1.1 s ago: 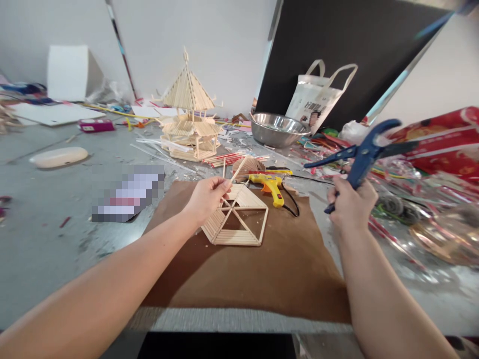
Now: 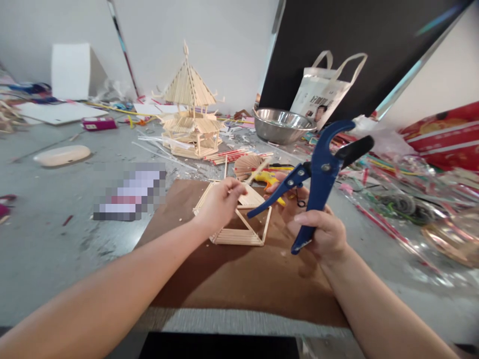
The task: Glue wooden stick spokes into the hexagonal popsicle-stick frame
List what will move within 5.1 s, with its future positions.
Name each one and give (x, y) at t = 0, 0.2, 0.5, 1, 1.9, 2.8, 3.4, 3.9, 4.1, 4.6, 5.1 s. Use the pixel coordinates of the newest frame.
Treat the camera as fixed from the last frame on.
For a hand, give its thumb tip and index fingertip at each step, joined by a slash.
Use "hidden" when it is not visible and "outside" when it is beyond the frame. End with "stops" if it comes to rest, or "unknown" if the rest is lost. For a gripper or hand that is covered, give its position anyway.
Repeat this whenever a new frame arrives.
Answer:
blue cutting pliers: (323, 175) (334, 171) (273, 187) (262, 196) (260, 199) stops
thin wooden stick: (254, 174) (222, 150) (240, 156) (258, 174) (261, 179) (259, 178) (264, 178) (258, 178) stops
left hand: (242, 187)/(242, 194) (217, 164)/(220, 173) (232, 173)/(229, 180) (246, 185)/(240, 195) (249, 192)/(246, 191) (244, 188)/(246, 195) (249, 189)/(245, 201) (244, 190)/(244, 200) (244, 190)/(245, 200) (244, 192)/(244, 202) (244, 189)/(240, 200)
right hand: (296, 210)/(279, 201) (301, 204)/(289, 194) (277, 210)/(276, 189) (271, 216)/(269, 191) (268, 219)/(265, 199) (268, 220)/(265, 206) (270, 218)/(265, 196) (268, 221)/(268, 215) (269, 222)/(268, 218) stops

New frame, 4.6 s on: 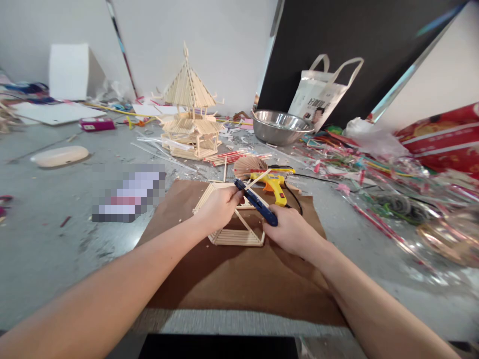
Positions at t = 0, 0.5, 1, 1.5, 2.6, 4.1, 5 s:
blue cutting pliers: (257, 202) (261, 200) (264, 197) (265, 199) (264, 200) (261, 201) (290, 184)
thin wooden stick: (255, 181) (256, 179) (263, 176) (266, 182) (267, 182) (255, 177) (240, 226)
left hand: (243, 192)/(243, 202) (243, 189)/(239, 201) (248, 186)/(242, 200) (248, 191)/(245, 204) (249, 195)/(251, 205) (246, 190)/(245, 201) (242, 224)/(239, 224)
right hand: (268, 223)/(265, 222) (268, 221)/(268, 220) (274, 222)/(264, 198) (276, 224)/(261, 193) (276, 223)/(264, 195) (267, 221)/(267, 224) (282, 199)/(282, 197)

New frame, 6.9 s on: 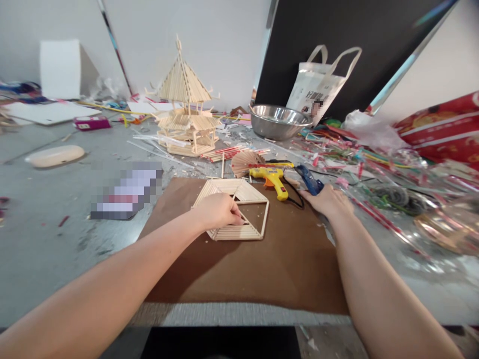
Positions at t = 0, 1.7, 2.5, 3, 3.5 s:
blue cutting pliers: (310, 182) (326, 194) stops
yellow hot glue gun: (272, 177) (272, 177) (282, 167) (287, 176) (283, 177)
thin wooden stick: (241, 221) (240, 222) (241, 209) (229, 183) (236, 178)
left hand: (242, 222)/(238, 221) (243, 223)/(237, 224) (242, 209)/(236, 212) (232, 186)/(230, 189) (240, 187)/(237, 190)
right hand: (299, 190)/(323, 190) (277, 188)/(280, 189) (289, 180)/(286, 178) (278, 190)/(276, 192) (276, 198)/(272, 193)

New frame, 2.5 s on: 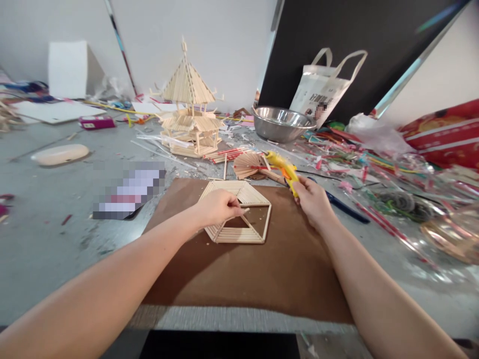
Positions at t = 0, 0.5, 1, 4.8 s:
yellow hot glue gun: (285, 171) (292, 180) (288, 181) (291, 193)
thin wooden stick: (243, 211) (232, 185) (239, 181) (241, 185)
left hand: (244, 212)/(238, 215) (234, 188)/(232, 191) (242, 189)/(239, 192) (242, 188)/(241, 190)
right hand: (293, 183)/(289, 182) (281, 194)/(279, 196) (279, 201)/(275, 196) (272, 203)/(277, 202)

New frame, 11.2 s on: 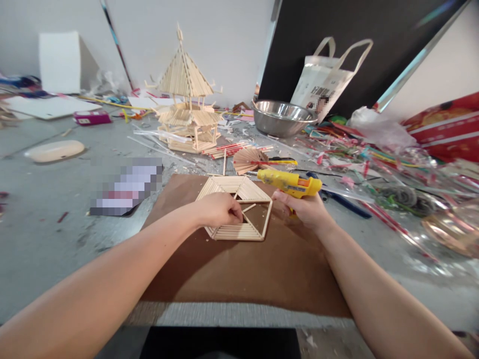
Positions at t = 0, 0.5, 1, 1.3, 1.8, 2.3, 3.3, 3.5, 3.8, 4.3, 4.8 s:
yellow hot glue gun: (292, 183) (292, 183) (292, 183) (292, 182) (298, 177) (291, 179) (293, 177) (289, 180) (280, 170) (269, 164) (266, 166)
hexagonal wooden stick frame: (235, 207) (235, 207) (235, 207) (235, 207) (235, 206) (235, 206) (229, 212) stops
thin wooden stick: (235, 224) (235, 224) (235, 224) (235, 223) (223, 229) stops
left hand: (239, 222)/(241, 223) (239, 222)/(240, 223) (238, 222)/(240, 223) (239, 216)/(241, 218) (231, 193)/(231, 194) (233, 201)/(235, 203) (237, 197)/(234, 199) (222, 180)/(222, 180) (207, 171)/(209, 172) (218, 175)/(217, 173) (219, 169)/(218, 169)
right hand: (275, 193)/(278, 195) (275, 192)/(278, 196) (275, 192)/(277, 197) (278, 189)/(278, 189) (294, 179)/(290, 178) (289, 181)/(280, 180) (291, 182)/(282, 183) (288, 187)/(279, 185) (280, 174)/(276, 173) (261, 162)/(265, 171) (269, 159)/(280, 169)

